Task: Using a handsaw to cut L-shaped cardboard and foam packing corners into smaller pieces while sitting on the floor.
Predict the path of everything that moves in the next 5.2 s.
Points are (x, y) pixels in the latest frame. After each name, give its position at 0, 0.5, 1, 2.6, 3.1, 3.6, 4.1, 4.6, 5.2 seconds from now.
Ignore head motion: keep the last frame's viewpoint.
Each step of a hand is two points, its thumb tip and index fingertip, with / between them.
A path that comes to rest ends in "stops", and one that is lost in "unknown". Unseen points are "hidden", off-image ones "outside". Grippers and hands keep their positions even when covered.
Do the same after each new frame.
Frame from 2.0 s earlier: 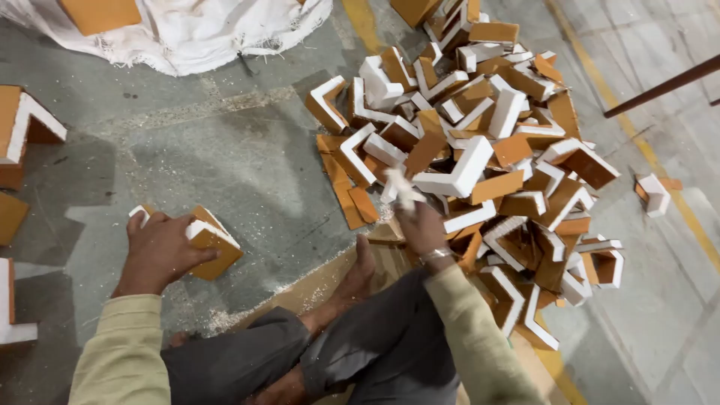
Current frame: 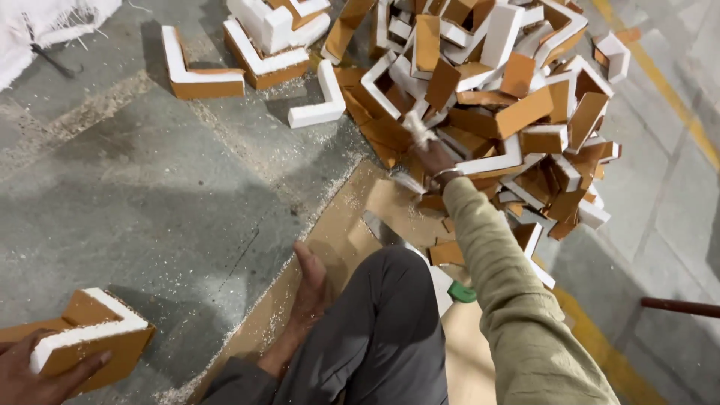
handsaw with white cloth-wrapped handle: (414, 124) (324, 125) (211, 86) hidden hidden (287, 98) (260, 164) (245, 177) (245, 182)
brown cardboard and foam packing corner: hidden (78, 329) (98, 333) hidden hidden outside stops
narrow L-shaped cardboard and foam offcut: (193, 74) (193, 74) (232, 75) hidden hidden hidden (297, 76) stops
right hand: (406, 147)/(416, 149) (318, 151)/(331, 127) (212, 116)/(225, 96) unknown

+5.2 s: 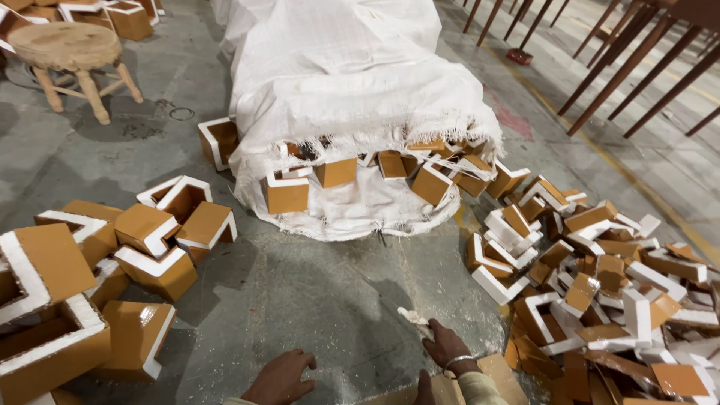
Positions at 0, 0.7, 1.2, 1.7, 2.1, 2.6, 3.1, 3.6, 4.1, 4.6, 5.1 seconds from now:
handsaw with white cloth-wrapped handle: (405, 314) (407, 320) (407, 321) (408, 324) (407, 326) (406, 324) (407, 327) (407, 327) (406, 324) (414, 301) (410, 316)
left hand: (312, 390)/(308, 373) (313, 396)/(309, 379) (313, 399)/(309, 382) (309, 396)/(308, 369) (311, 391)/(308, 364) (313, 394)/(309, 370) (313, 396)/(310, 372) (313, 397)/(308, 373) (312, 394)/(308, 366) (314, 391)/(310, 355) (309, 361)/(290, 330)
right hand: (424, 341)/(428, 328) (423, 344)/(429, 336) (423, 345)/(429, 337) (424, 348)/(430, 337) (424, 350)/(430, 343) (423, 349)/(429, 340) (425, 351)/(431, 340) (424, 352)/(430, 341) (426, 344)/(429, 332) (428, 327)/(437, 319) (428, 336)/(431, 323)

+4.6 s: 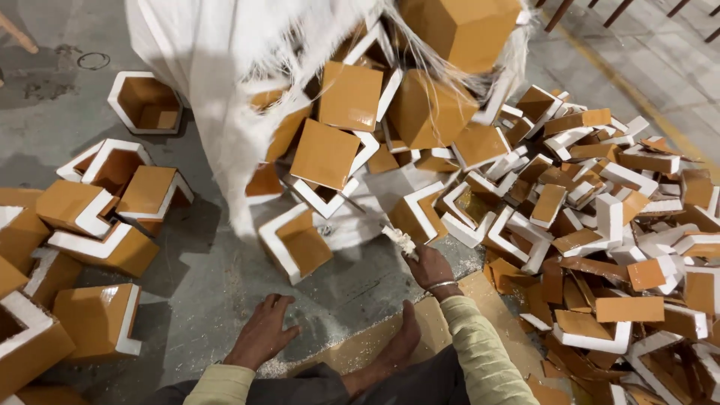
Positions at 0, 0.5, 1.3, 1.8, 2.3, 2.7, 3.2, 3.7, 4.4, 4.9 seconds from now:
handsaw with white cloth-wrapped handle: (389, 233) (386, 248) (384, 267) (383, 267) (383, 266) (392, 263) (398, 259) (481, 269) (402, 235) (405, 215)
brown cardboard and foam packing corner: hidden hidden hidden (302, 295) (302, 295) (302, 295) (302, 295) (302, 295) (301, 285) (341, 258)
left hand: (299, 330)/(291, 299) (291, 304)/(267, 278) (287, 280)/(273, 268) (288, 278)/(275, 269) (281, 282)/(268, 268) (295, 296)/(273, 280) (286, 329)/(273, 305) (284, 317)/(254, 287) (298, 265)/(278, 253) (295, 261)/(279, 246)
right hand: (404, 256)/(413, 247) (405, 264)/(408, 251) (409, 280)/(407, 264) (408, 282)/(404, 263) (407, 280)/(403, 261) (408, 276)/(405, 258) (419, 269)/(419, 257) (474, 302)/(485, 293) (386, 270)/(408, 258) (402, 249)/(422, 231)

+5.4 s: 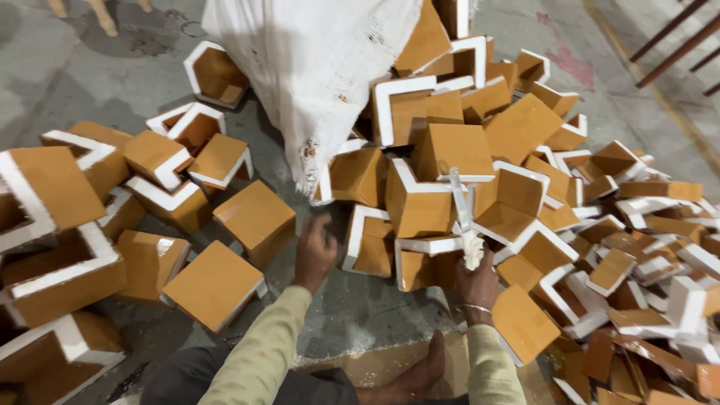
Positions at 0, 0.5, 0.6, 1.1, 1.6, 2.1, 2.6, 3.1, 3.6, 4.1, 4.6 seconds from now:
handsaw with white cloth-wrapped handle: (467, 231) (465, 228) (466, 233) (465, 233) (469, 229) (456, 248) (366, 294) (354, 291) (351, 294) (349, 297) (343, 285)
brown cardboard and foam packing corner: (370, 240) (370, 240) (370, 240) (370, 240) (372, 242) (340, 248) (326, 273) stops
brown cardboard and foam packing corner: (428, 262) (436, 254) (434, 256) (436, 254) (441, 272) (447, 306) (407, 317) stops
large white woven sack: (315, 68) (315, 68) (324, 37) (290, 55) (239, 165) stops
left hand: (331, 236)/(326, 217) (272, 117)/(268, 118) (277, 66)/(276, 75) (212, 58)/(209, 54) (372, 260)/(335, 225) (325, 268)/(307, 251) (326, 266)/(296, 243) (319, 260)/(310, 241) (319, 262)/(312, 244) (324, 269)/(315, 246) (315, 267)/(315, 248)
right hand: (460, 259)/(484, 244) (457, 262)/(482, 248) (456, 262)/(479, 252) (456, 259)/(477, 254) (456, 256)/(473, 251) (444, 277)/(454, 274) (369, 333)/(368, 344) (359, 326)/(372, 318) (357, 330)/(369, 324) (356, 335)/(366, 327) (350, 320)/(361, 312)

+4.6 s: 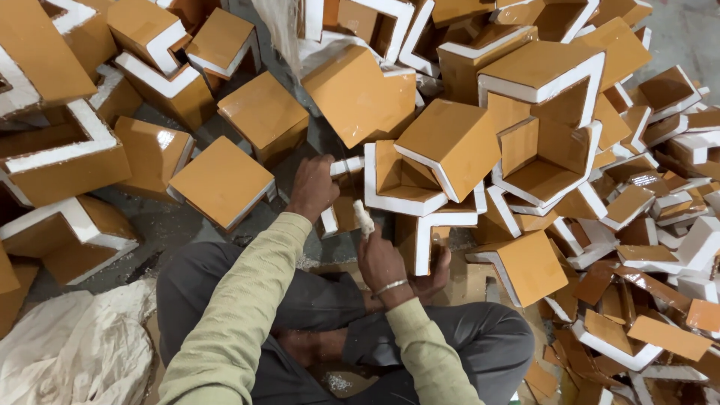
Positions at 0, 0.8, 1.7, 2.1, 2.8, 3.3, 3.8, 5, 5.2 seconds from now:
handsaw with white cloth-wrapped handle: (358, 204) (358, 210) (353, 197) (349, 196) (357, 218) (339, 197) (349, 221) (356, 235) (358, 230)
brown cardboard and foam packing corner: (340, 194) (341, 193) (343, 190) (344, 196) (351, 193) (330, 168) (337, 170) (332, 186) (330, 188)
left hand: (329, 183)/(331, 162) (327, 183)/(329, 172) (332, 181)/(335, 169) (333, 179)/(335, 166) (337, 181)/(342, 156) (319, 171)/(309, 136) (322, 161)/(314, 129) (318, 156)/(318, 153) (323, 141)/(317, 137)
right hand: (362, 238)/(373, 232) (363, 244)/(375, 237) (361, 236)/(367, 234) (358, 229)/(358, 214) (361, 253)/(372, 248) (349, 228)/(353, 218) (354, 248)/(363, 232) (362, 269)/(374, 260) (369, 266)/(380, 262)

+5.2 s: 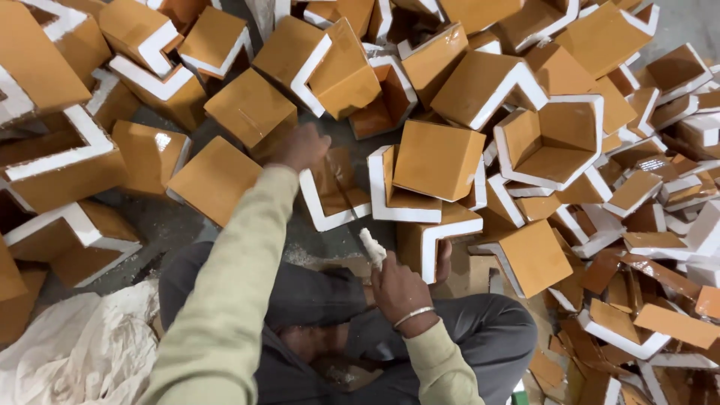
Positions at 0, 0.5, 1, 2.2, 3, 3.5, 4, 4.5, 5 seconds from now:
handsaw with white cloth-wrapped handle: (364, 232) (357, 208) (357, 211) (358, 242) (374, 237) (358, 204) (358, 211) (386, 270) (401, 256)
brown cardboard and foam packing corner: (335, 189) (330, 178) (328, 171) (330, 174) (338, 191) (340, 181) (340, 175) (335, 181) (285, 197)
left hand: (326, 142)/(321, 138) (329, 192)/(330, 180) (329, 189)/(332, 186) (328, 190)/(334, 182) (355, 195)/(333, 173) (377, 166)/(344, 158) (365, 145)/(336, 146) (358, 155)/(329, 151) (280, 177)/(265, 161)
right hand: (376, 269)/(387, 264) (362, 246)/(375, 241) (362, 248)/(373, 242) (360, 266)/(373, 252) (384, 273)/(396, 270) (370, 235)/(379, 235) (372, 252)/(379, 245) (403, 308)/(410, 288) (404, 309)/(417, 280)

